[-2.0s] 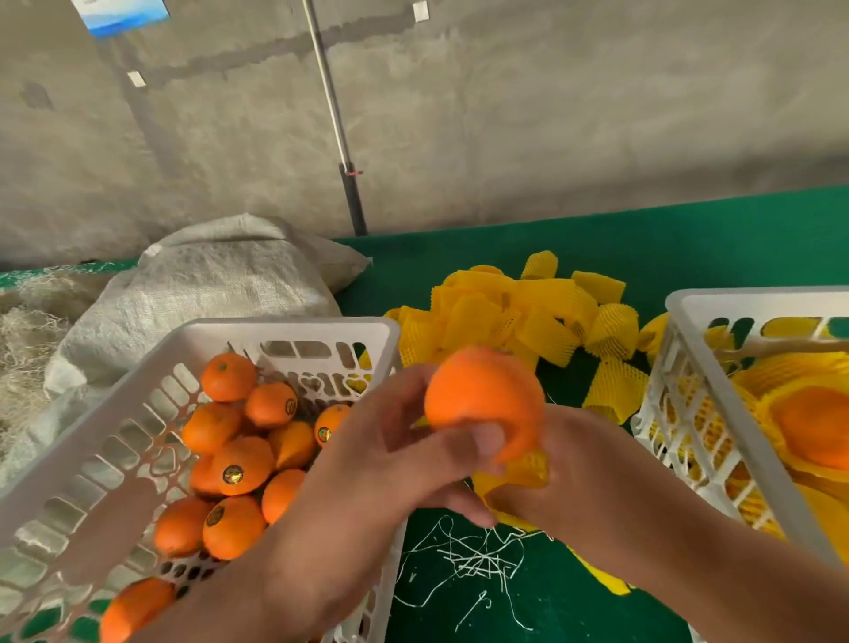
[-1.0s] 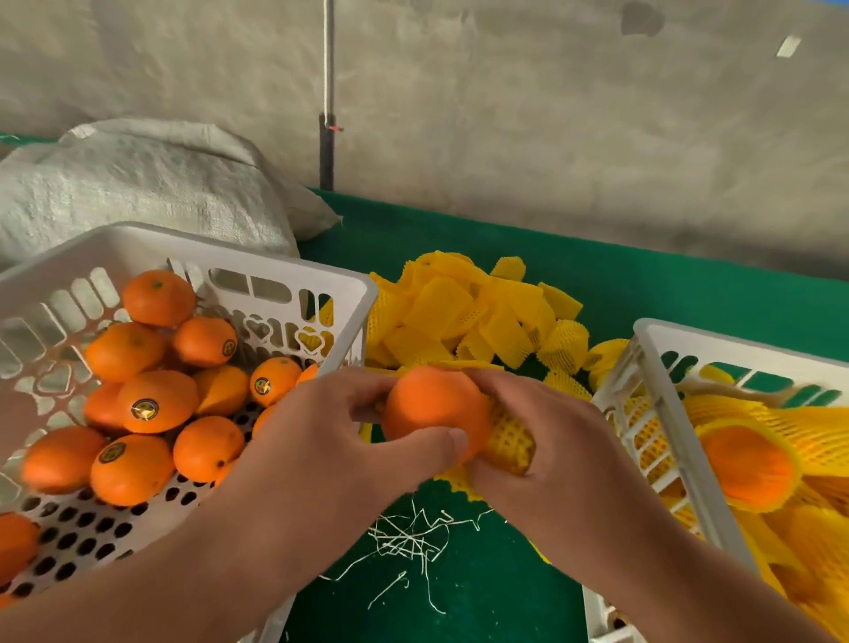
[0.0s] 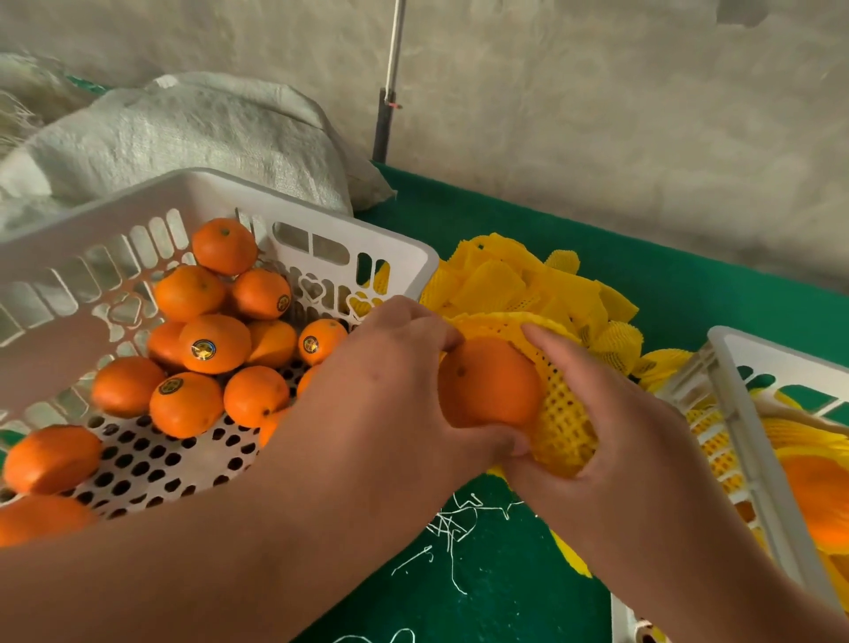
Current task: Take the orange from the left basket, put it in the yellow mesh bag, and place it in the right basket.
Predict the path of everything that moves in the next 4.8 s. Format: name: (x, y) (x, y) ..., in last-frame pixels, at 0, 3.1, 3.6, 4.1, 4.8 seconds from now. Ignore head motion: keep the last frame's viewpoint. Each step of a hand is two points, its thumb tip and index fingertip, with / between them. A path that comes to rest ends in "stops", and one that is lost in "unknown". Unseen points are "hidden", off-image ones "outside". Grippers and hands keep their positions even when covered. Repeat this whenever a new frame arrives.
orange: (490, 387) hidden hidden (805, 587) hidden
yellow foam mesh sleeve: (550, 398) hidden hidden (835, 576) (835, 576)
yellow foam mesh sleeve: (573, 554) hidden hidden hidden (535, 409)

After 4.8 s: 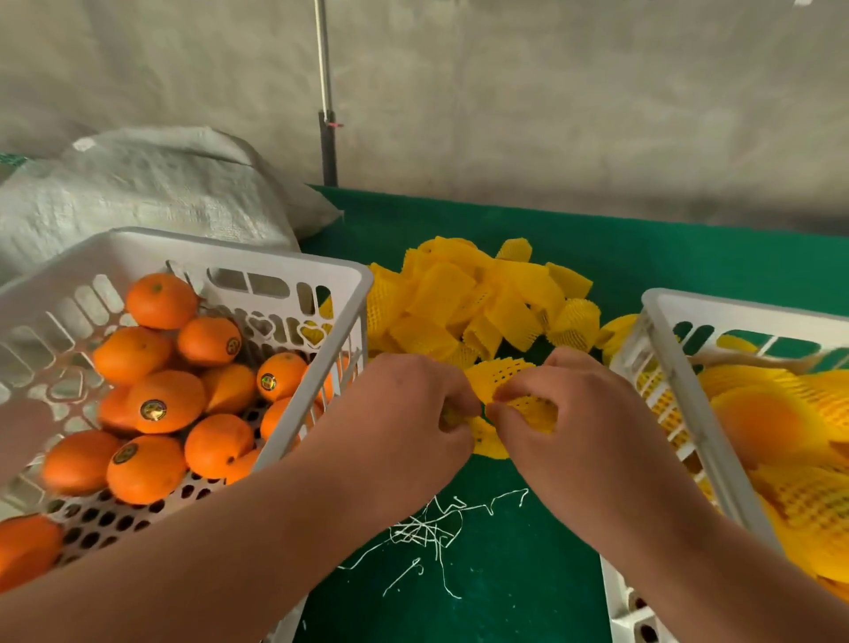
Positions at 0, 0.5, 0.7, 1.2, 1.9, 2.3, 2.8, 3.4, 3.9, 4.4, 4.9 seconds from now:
orange: (219, 445) (219, 445) (219, 445) (231, 440) (240, 437) (257, 390) (403, 230) (516, 395) (476, 390) (467, 404) (458, 408)
yellow foam mesh sleeve: (497, 402) (517, 392) (522, 386) (502, 412) (493, 425) (495, 424) (497, 417) (468, 432) (519, 419) (514, 385) (503, 390)
left hand: (470, 410)/(480, 415) (470, 424)/(477, 442) (492, 437)/(505, 452) (317, 270)/(332, 264) (203, 461)/(247, 405) (234, 409)/(262, 348) (434, 243)/(396, 217) (542, 462)/(520, 353) (512, 468)/(486, 362) (495, 462)/(482, 372) (487, 447)/(455, 390)
right hand: (485, 405)/(492, 397) (496, 400)/(497, 358) (485, 419)/(504, 343) (470, 456)/(483, 355) (479, 488)/(496, 394) (473, 478)/(487, 375) (457, 469)/(481, 364) (470, 471)/(482, 365) (440, 456)/(465, 355) (491, 418)/(474, 328) (494, 411)/(467, 329)

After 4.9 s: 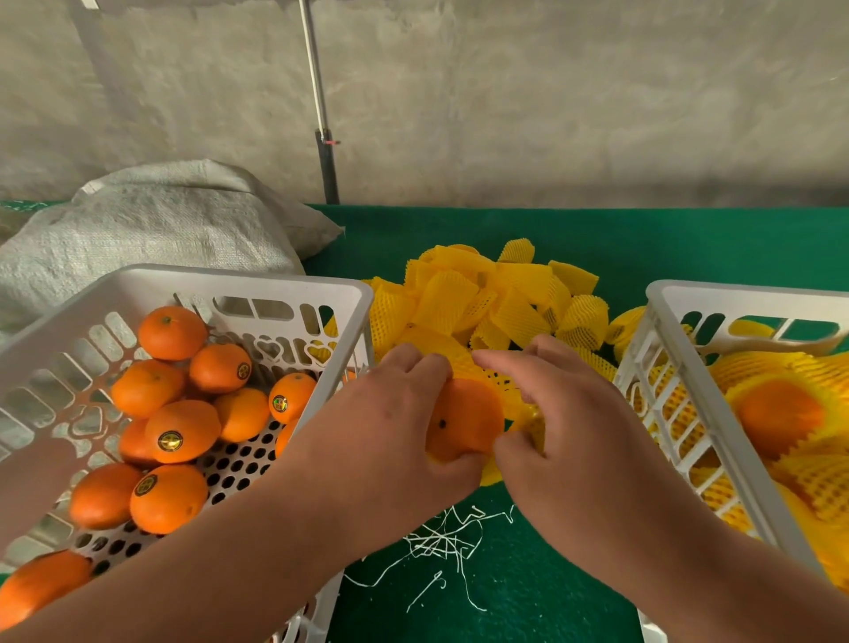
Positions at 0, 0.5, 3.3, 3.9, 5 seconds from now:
orange: (464, 419) (485, 467) hidden hidden hidden
yellow foam mesh sleeve: (501, 402) (515, 454) (707, 326) (705, 335) (705, 335)
orange: (297, 442) (297, 442) (297, 442) (297, 442) (274, 422)
left hand: (494, 458)/(458, 402) (496, 514)/(507, 419) (431, 545)/(407, 523) (469, 411)/(449, 404) (295, 425)/(265, 380)
right hand: (499, 421)/(465, 340) (520, 401)/(542, 434) (721, 331)/(765, 303) (515, 473)/(525, 485) (526, 483)/(542, 502)

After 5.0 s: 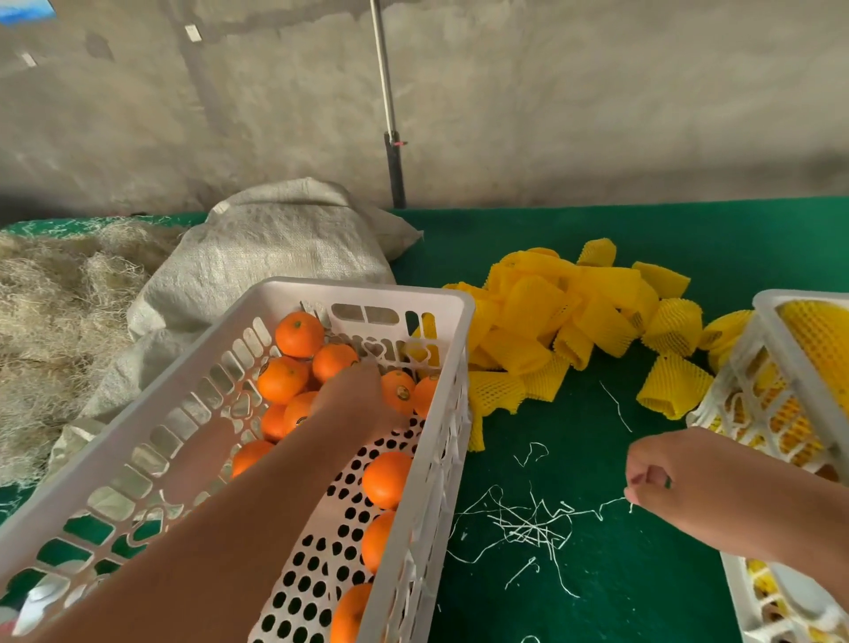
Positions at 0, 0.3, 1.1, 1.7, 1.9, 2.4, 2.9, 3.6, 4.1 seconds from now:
orange: (385, 414) (417, 293) (553, 505) (563, 516) (560, 511) (577, 517) (565, 544) (592, 471) (581, 450)
yellow foam mesh sleeve: (531, 308) (531, 308) (531, 308) (521, 318) (531, 311) (637, 458) (619, 452) (634, 450) (637, 469)
left hand: (402, 417)/(375, 377) (448, 316)/(402, 274) (534, 534)/(543, 450) (538, 473)/(539, 446) (533, 470)/(539, 443) (569, 541)/(595, 464) (560, 582)/(595, 500) (647, 517)/(602, 459) (635, 454)/(588, 435)
right hand: (625, 484)/(641, 503) (624, 478)/(642, 497) (578, 408)/(575, 372) (527, 316)/(517, 311) (541, 327)/(547, 318) (620, 451)/(632, 429) (612, 454)/(664, 497) (633, 488)/(626, 466) (608, 492)/(583, 416)

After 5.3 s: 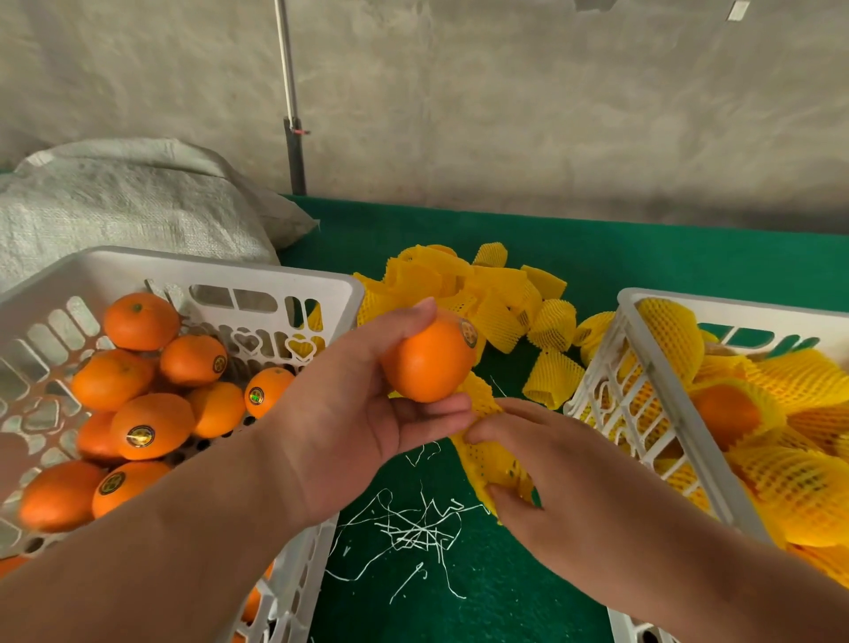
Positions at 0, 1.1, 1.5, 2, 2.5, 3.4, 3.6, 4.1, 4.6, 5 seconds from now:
orange: (428, 354) (445, 373) (457, 369) (517, 391) (528, 384) (651, 303) (825, 343) (807, 388) hidden hidden
yellow foam mesh sleeve: (488, 448) (489, 406) (483, 367) (535, 392) (525, 389) (648, 302) (821, 339) (803, 378) hidden hidden
left hand: (444, 308)/(441, 319) (500, 377)/(449, 386) (479, 389)/(468, 355) (494, 440)/(491, 413) (492, 325)/(481, 324) (499, 519)/(485, 447) (491, 542)/(479, 500) (492, 546)/(474, 504) (427, 531)/(407, 527) (464, 442)/(438, 439)
right hand: (476, 487)/(453, 444) (477, 490)/(453, 355) (510, 434)/(559, 277) (484, 426)/(559, 287) (490, 459)/(553, 296) (643, 288)/(692, 254) (809, 307)/outside (809, 405)/outside (471, 423)/(469, 393) (470, 462)/(466, 441)

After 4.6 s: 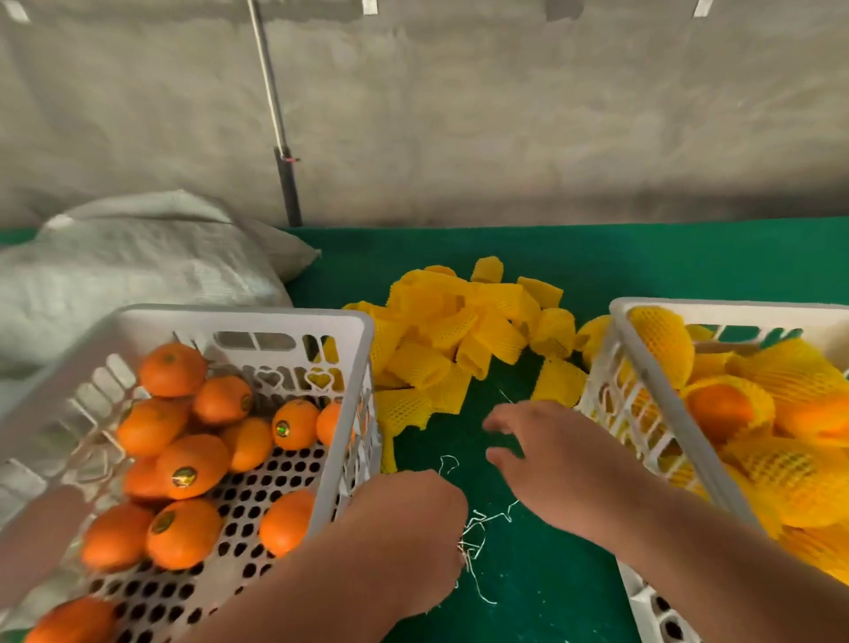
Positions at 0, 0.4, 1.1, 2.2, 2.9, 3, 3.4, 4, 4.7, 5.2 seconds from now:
orange: (288, 522) (288, 522) (288, 536) (461, 536) (475, 524) (477, 522) (485, 514) (486, 511) (486, 524) (485, 522)
yellow foam mesh sleeve: (558, 383) (558, 383) (558, 383) (558, 383) (553, 380) (520, 391) (505, 459) (523, 452) (497, 466) (503, 440)
left hand: (454, 544)/(435, 542) (481, 460)/(457, 460) (309, 522)/(299, 502) (462, 575)/(453, 485) (466, 571)/(453, 493) (468, 572)/(457, 486) (504, 546)/(486, 446) (508, 549)/(487, 459) (501, 567)/(488, 484) (492, 539)/(480, 471)
right hand: (485, 441)/(481, 412) (487, 476)/(482, 456) (486, 484)/(483, 459) (513, 496)/(512, 473) (552, 426)/(550, 423) (524, 407)/(526, 401) (504, 439)/(508, 439) (539, 417)/(506, 425) (509, 461)/(490, 468) (496, 435)/(519, 425)

